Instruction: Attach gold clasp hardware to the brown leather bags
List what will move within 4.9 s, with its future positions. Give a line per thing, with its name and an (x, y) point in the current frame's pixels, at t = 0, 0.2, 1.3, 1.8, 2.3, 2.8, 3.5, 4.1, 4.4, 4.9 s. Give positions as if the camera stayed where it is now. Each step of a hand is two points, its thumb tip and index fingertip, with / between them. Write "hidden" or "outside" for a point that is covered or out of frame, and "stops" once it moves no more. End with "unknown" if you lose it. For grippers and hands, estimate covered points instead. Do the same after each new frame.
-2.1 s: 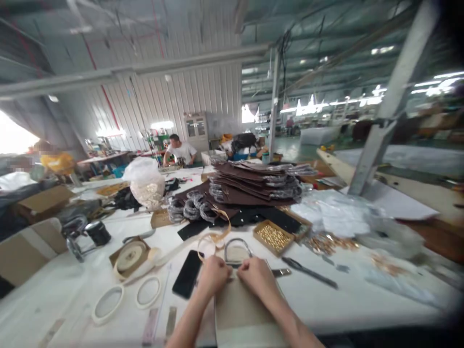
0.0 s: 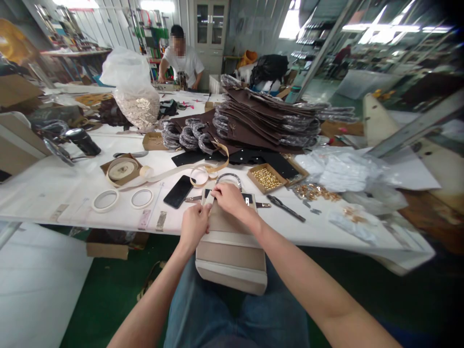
brown leather bag panel with beige lining: (231, 242) (231, 241) (231, 242) (235, 241) (241, 238) (241, 238) (241, 238) (232, 238) stops
strip of masking tape: (208, 203) (207, 203) (205, 206) (209, 215) (239, 227) (245, 228) (260, 221) (249, 208) stops
left hand: (210, 204)/(207, 218) (209, 205)/(207, 218) (208, 212)/(206, 227) (218, 235)/(210, 259) unknown
right hand: (214, 191)/(214, 196) (212, 192)/(213, 196) (211, 198)/(209, 199) (215, 189)/(213, 192) (237, 227)/(231, 231) (252, 230)/(243, 248) (268, 214)/(264, 217) (252, 196)/(253, 200) (251, 197)/(252, 201) (248, 199)/(248, 195)

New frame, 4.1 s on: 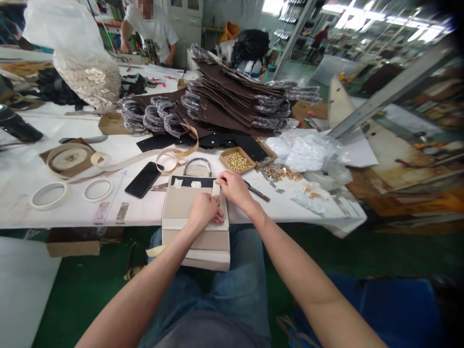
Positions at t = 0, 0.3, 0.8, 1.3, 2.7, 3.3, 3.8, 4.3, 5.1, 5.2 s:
strip of masking tape: (215, 191) (216, 191) (215, 192) (217, 195) (109, 252) (112, 232) (137, 215) (150, 234) (154, 229) (159, 222)
left hand: (221, 197)/(222, 204) (222, 196)/(222, 205) (223, 197)/(223, 205) (227, 202)/(227, 209) (114, 229)/(117, 235) (117, 196)/(117, 204) (144, 199)/(150, 209) (164, 201)/(166, 211) (175, 193)/(172, 196) (176, 197)/(174, 199)
right hand: (218, 180)/(219, 183) (218, 180)/(218, 184) (215, 183)/(216, 179) (218, 189)/(215, 183) (214, 188)/(220, 183) (216, 191)/(221, 201) (216, 193)/(218, 195) (218, 194)/(221, 195) (219, 192)/(219, 188) (218, 189)/(217, 185)

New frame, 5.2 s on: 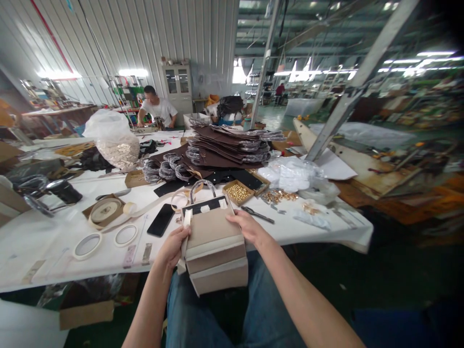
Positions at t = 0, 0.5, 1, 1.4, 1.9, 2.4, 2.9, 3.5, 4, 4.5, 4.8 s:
brown leather bag panel with beige lining: (215, 244) (232, 235) (293, 244) (224, 246) (224, 256) (225, 242) (223, 245) (222, 241) stops
strip of masking tape: (183, 253) (154, 252) (141, 269) (119, 281) (92, 332) outside outside (88, 258) (102, 267) (131, 263) (119, 275)
left hand: (194, 229)/(192, 232) (159, 233)/(164, 238) (143, 257)/(150, 245) (127, 271)/(136, 259) (101, 322)/(107, 322) outside (65, 347)/outside (79, 262)/(83, 282) (105, 258)/(107, 272) (115, 281)/(121, 271) (119, 281)/(127, 277)
right hand: (226, 218)/(224, 215) (244, 222)/(239, 219) (284, 244)/(288, 233) (178, 232)/(185, 212) (185, 240)/(188, 226) (187, 236)/(190, 226) (189, 234)/(191, 226) (180, 233)/(179, 227) (172, 240)/(170, 237) (129, 270)/(130, 245) (115, 283)/(121, 273)

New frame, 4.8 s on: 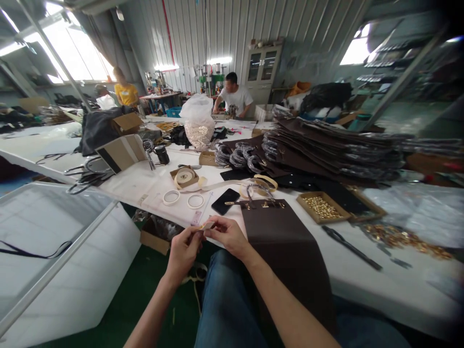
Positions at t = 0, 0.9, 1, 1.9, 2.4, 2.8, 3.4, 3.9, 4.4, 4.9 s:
brown leather bag panel with beige lining: (285, 251) (285, 251) (285, 251) (285, 251) (278, 236) (284, 237) (284, 233) (289, 233) (303, 239) (303, 239)
strip of masking tape: (201, 228) (189, 232) (195, 232) (215, 237) (207, 227) stops
thin white tape roll: (196, 200) (196, 200) (196, 200) (196, 200) (196, 200) (196, 200) (196, 200) (200, 197) (221, 220) (232, 224)
left hand: (201, 233)/(204, 233) (180, 217)/(179, 227) (183, 218)/(181, 228) (185, 224)/(179, 236) (225, 256)/(222, 242) (268, 252)/(272, 226) (211, 210)/(210, 204) (202, 204)/(204, 205) (217, 233)/(223, 234) (226, 239)/(232, 240)
right hand: (204, 233)/(204, 228) (213, 243)/(213, 242) (216, 244)/(216, 245) (239, 247)/(235, 246) (294, 267)/(318, 244) (293, 264)/(317, 247) (253, 240)/(250, 231) (258, 236)/(254, 231) (247, 218)/(241, 206) (257, 217)/(250, 218)

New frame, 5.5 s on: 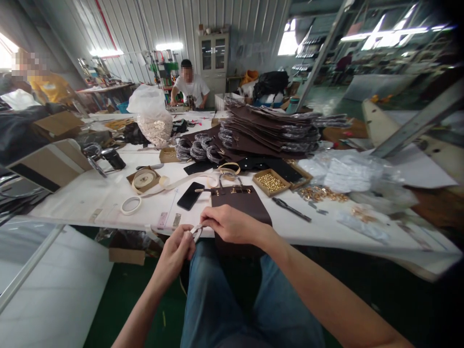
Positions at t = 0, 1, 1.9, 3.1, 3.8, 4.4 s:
thin white tape roll: (194, 235) (187, 238) (157, 201) (161, 199) stops
left hand: (190, 232)/(196, 232) (196, 228)/(201, 234) (170, 202)/(165, 193) (233, 204)/(237, 191) stops
right hand: (207, 224)/(205, 228) (205, 230)/(202, 234) (244, 199)/(240, 195) (243, 197)/(237, 191) (240, 195)/(234, 186) (237, 190)/(233, 188)

